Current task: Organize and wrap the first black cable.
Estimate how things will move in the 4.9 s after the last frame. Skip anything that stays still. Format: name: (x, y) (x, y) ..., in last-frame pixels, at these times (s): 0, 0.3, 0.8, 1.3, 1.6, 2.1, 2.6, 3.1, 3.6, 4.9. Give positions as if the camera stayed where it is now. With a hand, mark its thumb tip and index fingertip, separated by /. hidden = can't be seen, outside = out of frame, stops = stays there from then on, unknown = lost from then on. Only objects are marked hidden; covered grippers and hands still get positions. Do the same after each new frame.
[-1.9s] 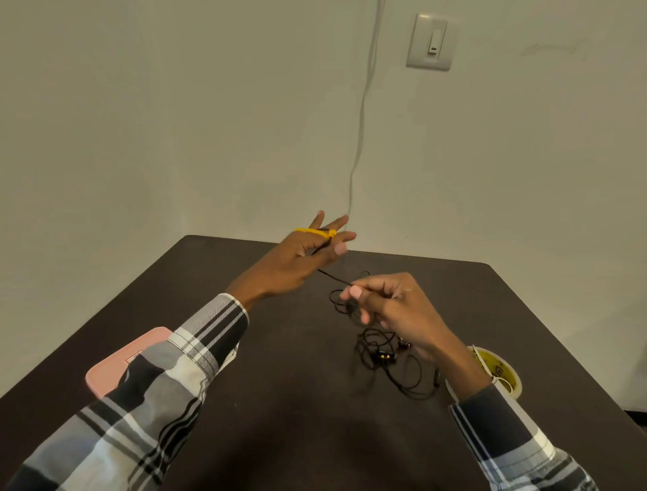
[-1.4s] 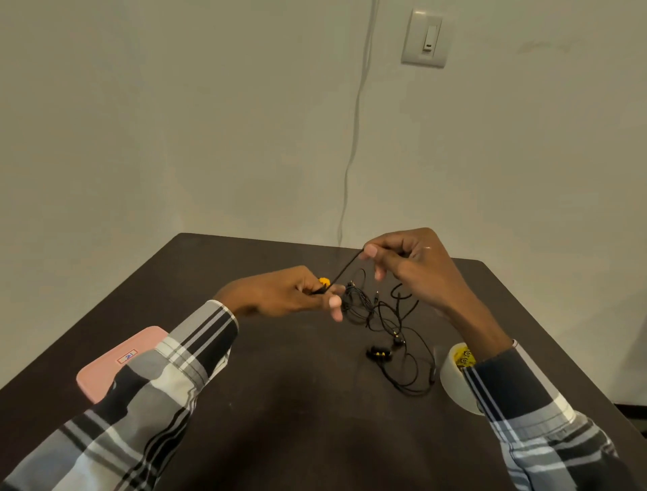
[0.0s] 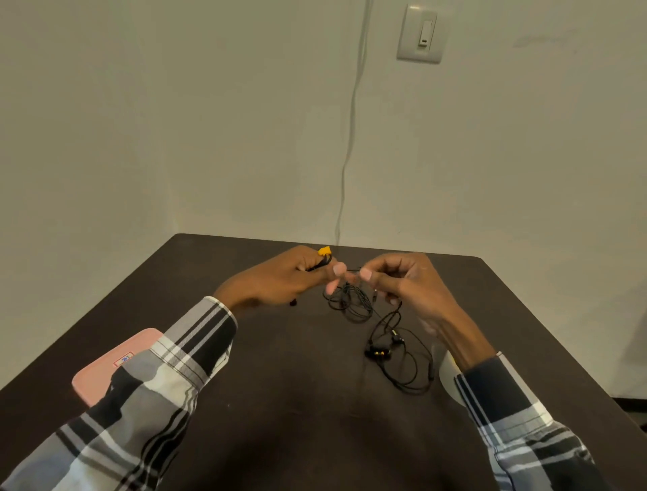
black earphone cable with yellow tie: (353, 270) (343, 255) (322, 231) (288, 224) (283, 224) (352, 267) (348, 277) (273, 262) (259, 246) (257, 226)
left hand: (347, 267)/(327, 297) (318, 243)/(305, 274) (293, 212)/(284, 244) (280, 173)/(284, 190) (282, 172)/(297, 195) (336, 262)/(333, 282) (322, 278)/(302, 305) (298, 233)/(281, 256) (260, 206)/(260, 231) (271, 188)/(265, 207)
right hand: (360, 274)/(360, 278) (377, 275)/(378, 268) (379, 257)/(372, 287) (337, 271)/(334, 300) (333, 295)/(337, 322) (381, 262)/(389, 293) (400, 242)/(394, 253) (388, 260)/(391, 281) (390, 266)/(388, 279) (376, 300)/(381, 314)

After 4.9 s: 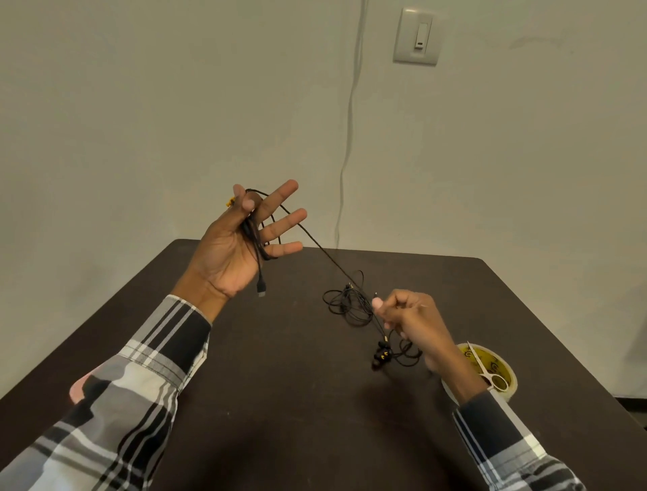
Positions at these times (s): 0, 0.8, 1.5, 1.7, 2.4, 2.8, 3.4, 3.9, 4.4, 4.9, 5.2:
black earphone cable with yellow tie: (255, 233) (323, 280) (304, 242) (307, 216) (317, 208) (330, 228) (292, 249) (333, 320) (312, 281) (315, 279) (323, 305)
left hand: (268, 195)/(262, 214) (335, 279)/(347, 304) (307, 196)/(316, 225) (308, 165)/(319, 193) (342, 171)/(352, 197) (346, 239)/(340, 254) (310, 260)/(294, 278) (357, 330)/(337, 359) (323, 240)/(320, 272) (336, 274)/(332, 304) (343, 283)/(336, 316)
right hand: (376, 305)/(382, 319) (356, 268)/(353, 281) (356, 232)/(343, 239) (358, 230)/(345, 239) (349, 265)/(335, 268) (364, 263)/(356, 276) (398, 265)/(392, 263) (386, 238)/(377, 232) (322, 311)/(313, 309) (330, 320)/(327, 323) (346, 317)/(344, 312)

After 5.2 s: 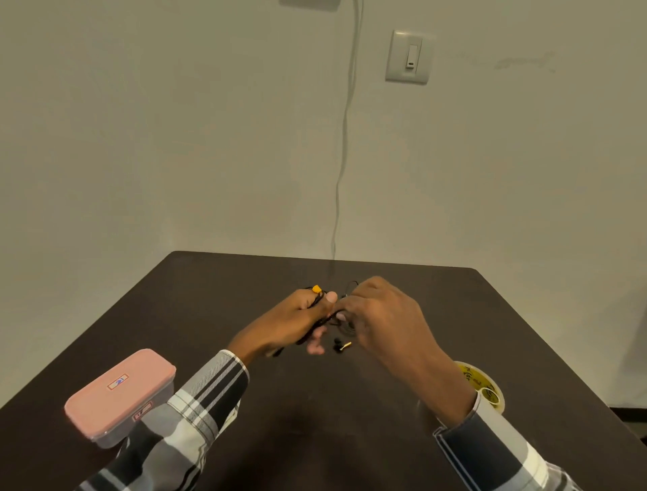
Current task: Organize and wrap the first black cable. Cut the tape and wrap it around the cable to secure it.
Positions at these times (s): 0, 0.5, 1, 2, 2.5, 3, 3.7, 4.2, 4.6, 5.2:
black earphone cable with yellow tie: (319, 316) (346, 338) (355, 346) (344, 347) (346, 360) (350, 370) (354, 376) (340, 350) (321, 342) (364, 333)
left hand: (339, 294)/(332, 326) (341, 287)/(326, 319) (349, 295)/(329, 325) (340, 298)/(321, 325) (348, 315)/(317, 339) (363, 324)/(330, 346) (371, 334)/(336, 354) (348, 293)/(356, 318) (340, 310)/(365, 303) (402, 357)/(373, 302)
right hand: (342, 327)/(340, 322) (349, 296)/(334, 290) (362, 293)/(334, 295) (346, 320)/(352, 307) (349, 339)/(330, 309) (364, 337)/(343, 336) (361, 350)/(344, 330) (348, 325)/(339, 307) (333, 336)/(321, 315) (471, 357)/(470, 362)

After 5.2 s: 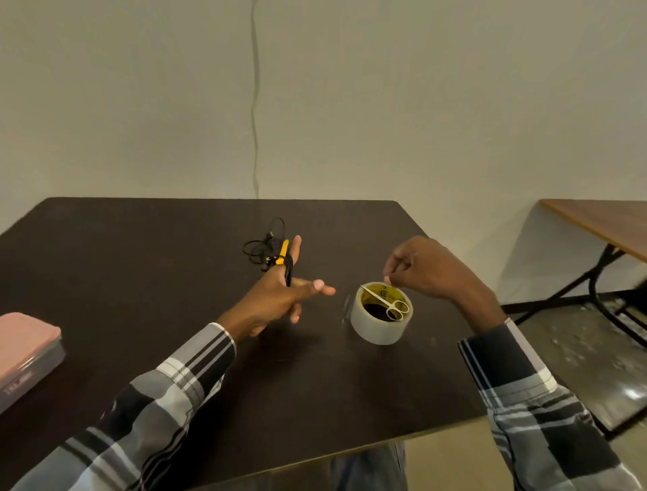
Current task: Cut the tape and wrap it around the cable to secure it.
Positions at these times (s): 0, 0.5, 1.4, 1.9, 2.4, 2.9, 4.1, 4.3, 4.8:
black earphone cable with yellow tie: (287, 265) (314, 272) (322, 276) (321, 270) (316, 259) (291, 201) (261, 196) (268, 207) (265, 199)
roll of clear tape: (381, 313) (381, 313) (381, 313) (381, 311) (376, 305) (327, 286) (275, 296) (273, 291) (267, 288)
small metal scissors: (388, 305) (383, 301) (364, 299) (371, 285) (372, 275) (346, 247) (296, 254) (299, 259) (307, 247)
left hand: (325, 283)/(296, 234) (347, 316)/(330, 242) (350, 312)/(336, 258) (350, 308)/(331, 249) (345, 290)/(329, 243) (307, 245)/(305, 193) (268, 235)/(277, 202) (274, 235)/(263, 224) (275, 233)/(279, 217)
right hand: (387, 275)/(386, 280) (385, 315)/(384, 301) (362, 320)/(368, 309) (368, 310)/(372, 301) (367, 296)/(368, 290) (335, 263)/(338, 258) (281, 268)/(296, 262) (287, 277)/(300, 267) (293, 261)/(308, 254)

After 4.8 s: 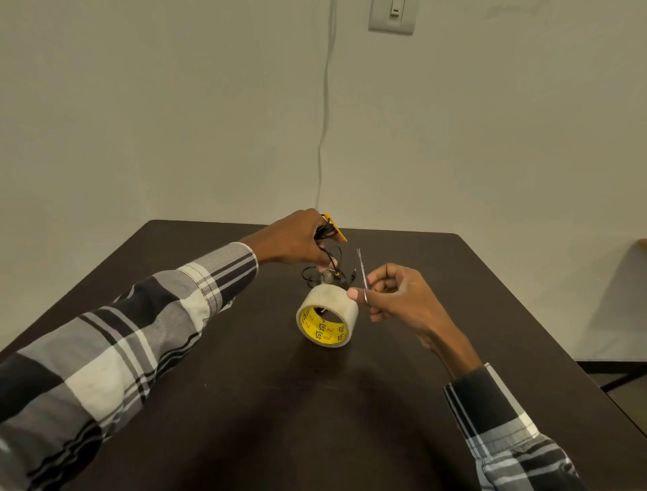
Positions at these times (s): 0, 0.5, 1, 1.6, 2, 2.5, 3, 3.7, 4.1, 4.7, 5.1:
black earphone cable with yellow tie: (327, 231) (334, 232) (341, 241) (348, 247) (340, 249) (342, 249) (339, 247) (339, 244) (335, 242) (334, 238) (339, 238)
roll of clear tape: (327, 316) (327, 321) (330, 326) (322, 340) (321, 342) (328, 342) (329, 340) (333, 340) (331, 335) (329, 332) (332, 329)
small metal scissors: (364, 278) (351, 260) (362, 249) (367, 256) (374, 254) (383, 246) (384, 275) (374, 305) (367, 306) (369, 301) (364, 301)
left hand: (333, 263)/(339, 247) (347, 257)/(337, 248) (353, 263)/(349, 260) (354, 270)/(337, 278) (353, 272)/(357, 272) (360, 274)/(368, 262) (357, 273)/(363, 257) (342, 287)/(354, 271) (344, 287)/(354, 278) (344, 283)/(355, 275) (348, 282)/(360, 262)
right hand: (349, 291)/(364, 284) (331, 274)/(347, 257) (354, 252)/(361, 242) (367, 255)/(363, 246) (352, 269)/(356, 253) (369, 251)/(366, 248) (373, 290)/(379, 287) (388, 326)/(382, 311) (379, 324)/(372, 308) (378, 320)/(377, 305) (369, 321)/(374, 306)

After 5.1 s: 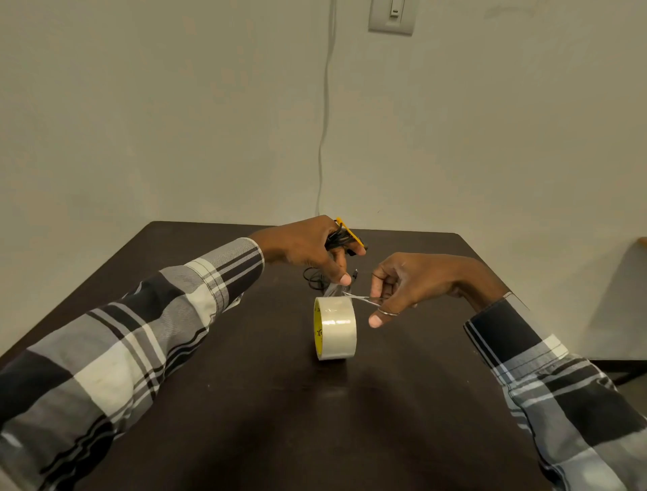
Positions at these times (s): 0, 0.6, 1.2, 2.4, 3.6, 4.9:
black earphone cable with yellow tie: (341, 238) (337, 236) (335, 240) (325, 224) (345, 233) (342, 233)
roll of clear tape: (335, 328) (329, 324) (332, 335) (339, 315) (341, 315) (334, 319)
small metal scissors: (366, 301) (363, 295) (381, 311) (355, 295) (380, 287) (381, 287)
left hand: (350, 281)/(361, 261) (346, 278)/(357, 261) (345, 281)/(354, 262) (339, 261)/(342, 237) (351, 268)/(365, 241) (348, 268)/(363, 242)
right hand: (371, 320)/(376, 305) (371, 316)/(376, 301) (382, 334)/(379, 310) (341, 306)/(347, 311) (383, 309)/(385, 297) (384, 310)/(389, 292)

